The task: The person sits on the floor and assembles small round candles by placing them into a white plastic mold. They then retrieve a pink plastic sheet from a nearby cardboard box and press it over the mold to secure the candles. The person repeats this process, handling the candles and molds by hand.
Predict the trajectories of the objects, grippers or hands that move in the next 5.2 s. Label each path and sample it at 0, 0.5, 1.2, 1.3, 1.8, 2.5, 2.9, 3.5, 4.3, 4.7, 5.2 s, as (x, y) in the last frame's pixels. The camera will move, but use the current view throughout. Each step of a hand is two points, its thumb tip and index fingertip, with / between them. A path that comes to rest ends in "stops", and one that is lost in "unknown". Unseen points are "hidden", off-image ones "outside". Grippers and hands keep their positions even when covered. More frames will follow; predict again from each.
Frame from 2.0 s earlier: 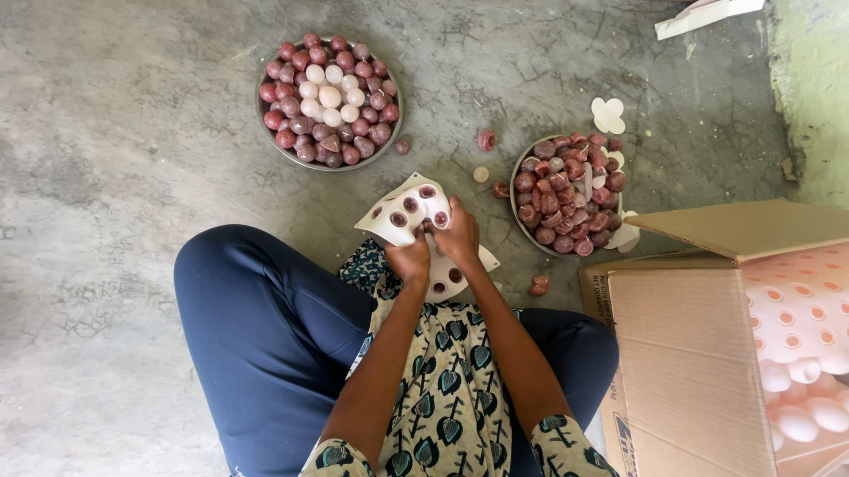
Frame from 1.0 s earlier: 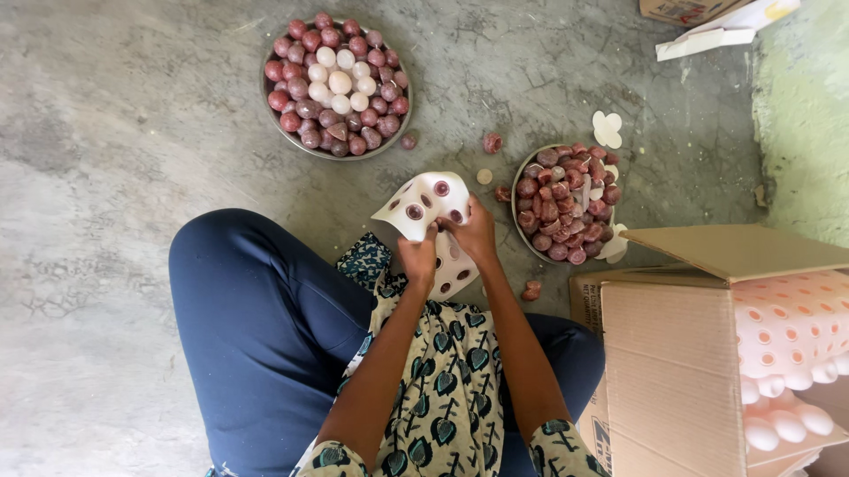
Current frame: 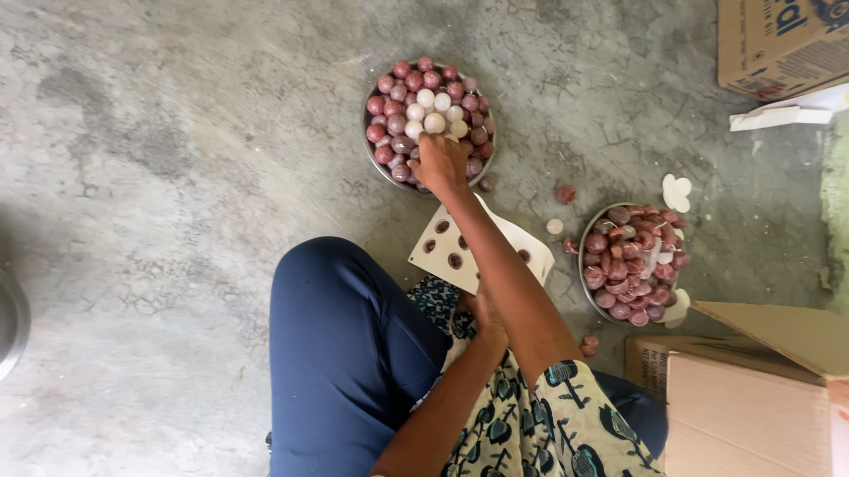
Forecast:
white silicone mold with fifteen round cavities: (467, 248) (471, 253) (476, 258) (474, 259) (486, 266) (494, 265) (497, 265) (496, 264) (495, 262) (487, 267) (488, 267)
small round dark red candle: hidden (473, 153) (518, 282) (518, 281) (513, 284) (519, 288) (522, 288) (515, 287) (515, 286) (507, 286) (508, 286)
left hand: (495, 269)/(499, 265) (510, 283)/(500, 277) (499, 285)/(496, 278) (496, 285)/(494, 279) (513, 287)/(501, 277) (518, 291)/(502, 274) (522, 291)/(501, 272) (514, 287)/(500, 279) (513, 289)/(505, 281) (501, 291)/(485, 274) (501, 294)/(490, 278)
right hand: (411, 164)/(424, 151) (472, 156)/(478, 144) (514, 274)/(517, 266) (515, 277)/(519, 270) (516, 282)/(542, 258) (528, 293)/(522, 261) (524, 290)/(528, 258) (519, 289)/(521, 262) (512, 284)/(522, 267) (511, 289)/(516, 267) (511, 288)/(523, 271)

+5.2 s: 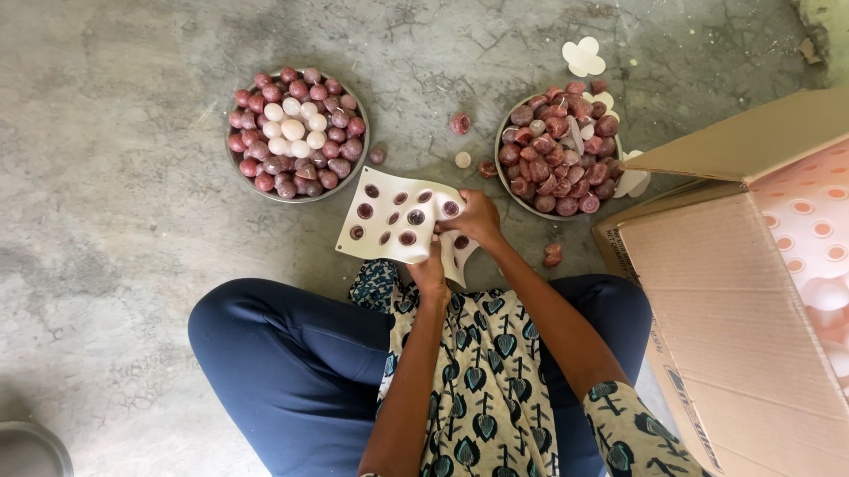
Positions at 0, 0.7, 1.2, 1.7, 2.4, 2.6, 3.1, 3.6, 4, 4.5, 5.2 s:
white silicone mold with fifteen round cavities: (411, 220) (411, 218) (407, 230) (412, 223) (430, 218) (436, 173) (384, 229) (439, 220) (432, 221) (442, 223) (446, 219)
small round dark red candle: (439, 228) (440, 226) (436, 255) (438, 253) (458, 247) (470, 210) hidden hidden hidden hidden hidden
left hand: (437, 238)/(424, 228) (437, 236)/(426, 228) (423, 245)/(434, 244) (353, 221)/(327, 218) (369, 209)/(357, 202) (355, 176)/(355, 169) (357, 172)/(382, 170) (375, 176)/(370, 184) (394, 194)/(360, 171) (466, 245)/(461, 205) (414, 211)/(374, 193)
right hand: (437, 229)/(446, 208) (435, 227)/(450, 206) (467, 208)/(475, 184) (470, 222)/(481, 200) (491, 208)/(494, 196) (515, 214)/(523, 210) (432, 318)/(422, 324) (501, 194)/(500, 179) (492, 200)/(507, 191) (468, 221)/(485, 193) (499, 221)/(539, 209)

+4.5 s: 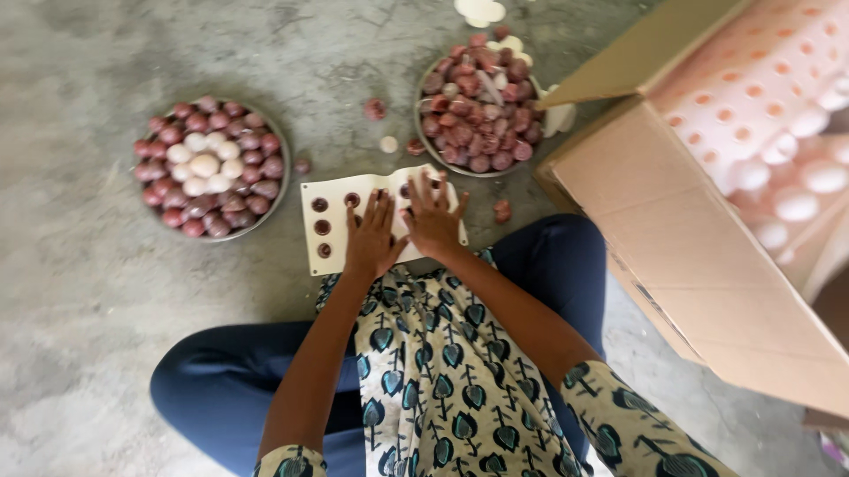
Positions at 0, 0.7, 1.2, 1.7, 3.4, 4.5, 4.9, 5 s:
white silicone mold with fifteen round cavities: (381, 220) (387, 216) (389, 218) (374, 225) (388, 198) stops
left hand: (407, 237)/(389, 199) (348, 217)/(301, 211) (346, 206)/(338, 217) (321, 241)/(301, 235) (345, 216)/(304, 209) (352, 220)/(302, 206) stops
right hand: (401, 212)/(410, 179) (432, 203)/(468, 178) (431, 190)/(441, 175) (542, 195)/(554, 165) (822, 146)/(836, 144) outside outside outside

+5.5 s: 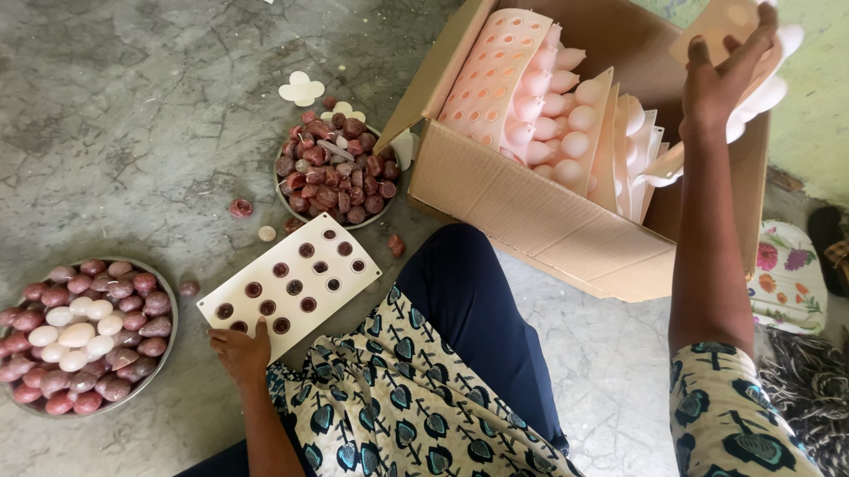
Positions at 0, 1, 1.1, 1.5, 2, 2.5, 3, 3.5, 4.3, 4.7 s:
pale silicone mold with eight pinecone cavities: (666, 163) (630, 159) (624, 153) (633, 145) (666, 124) (706, 104) (337, 148) (304, 279) (298, 295) (301, 291)
pale silicone mold with egg-shaped cavities: (736, 60) (680, 148) stops
left hand: (264, 319)/(206, 332) (259, 321)/(199, 336) (259, 318)/(201, 332) (262, 310)/(203, 324) (266, 309)/(209, 321) (258, 313)/(197, 322) (229, 310)/(210, 287) (212, 318)/(207, 325) (217, 309)/(227, 306) (223, 310)/(233, 307)
right hand: (697, 56)/(760, 13) (616, 120)/(628, 114) (606, 123)/(627, 111) (621, 119)/(628, 125) (721, 78)/(731, 80) (810, 11)/(796, 4) (395, 39)/(408, 56) (296, 339)/(273, 332) (315, 192)/(293, 174) (332, 169)/(335, 158)

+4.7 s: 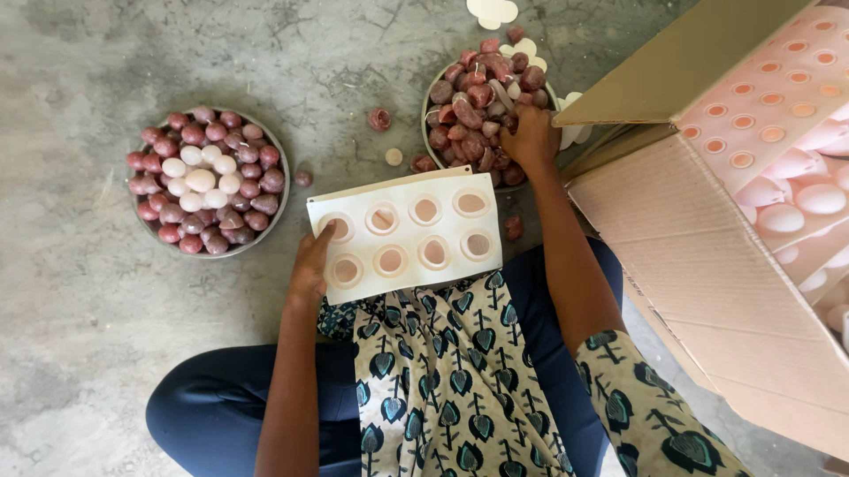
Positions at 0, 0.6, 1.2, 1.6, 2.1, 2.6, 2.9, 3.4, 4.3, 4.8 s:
pale silicone mold with eight pinecone cavities: (406, 237) (403, 236) (404, 237) (407, 236) (401, 239) (405, 235) (413, 232) (412, 236) (430, 242) (426, 238)
dark red pinecone-shaped candle: hidden hidden (518, 106) (511, 113) (435, 155) (337, 238) (343, 229) (346, 228) (364, 233) (371, 233)
left hand: (334, 224)/(341, 222) (330, 223)/(340, 224) (330, 223)/(337, 220) (333, 219)/(336, 210) (317, 218)/(319, 204) (314, 216)/(322, 205) (323, 217)/(326, 196) (325, 218)/(335, 202) (355, 222)/(364, 207) (363, 227)/(347, 206)
right hand: (503, 129)/(512, 118) (512, 139)/(505, 114) (511, 113)/(518, 92) (534, 101)/(528, 90) (424, 170)/(437, 132) (326, 261)/(335, 213) (335, 252)/(341, 209) (338, 256)/(340, 216) (368, 250)/(366, 187) (376, 244)/(377, 208)

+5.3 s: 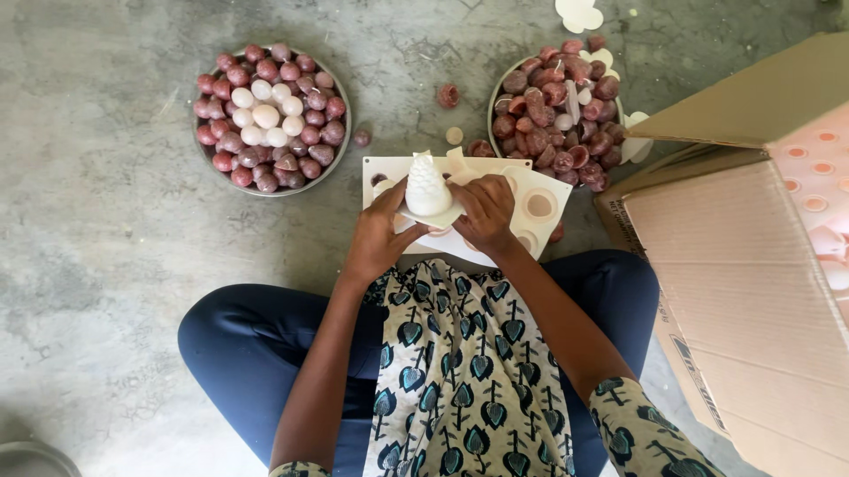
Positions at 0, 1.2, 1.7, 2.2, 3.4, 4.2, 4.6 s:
pale silicone mold with eight pinecone cavities: (467, 212) (461, 224) (460, 229) (456, 231) (449, 237) (458, 238) (461, 240)
dark red pinecone-shaped candle: hidden hidden (433, 196) (426, 199) hidden hidden (415, 201)
left hand: (430, 222)/(413, 170) (419, 216)/(437, 186) (409, 203)/(419, 170) (417, 201)/(410, 163) (432, 234)/(417, 227) (425, 228)/(416, 223) (412, 201)/(394, 168)
right hand: (438, 204)/(451, 181) (432, 217)/(461, 193) (424, 205)/(451, 172) (417, 215)/(431, 171) (438, 232)/(435, 203) (428, 213)/(449, 210) (420, 220)/(447, 198)

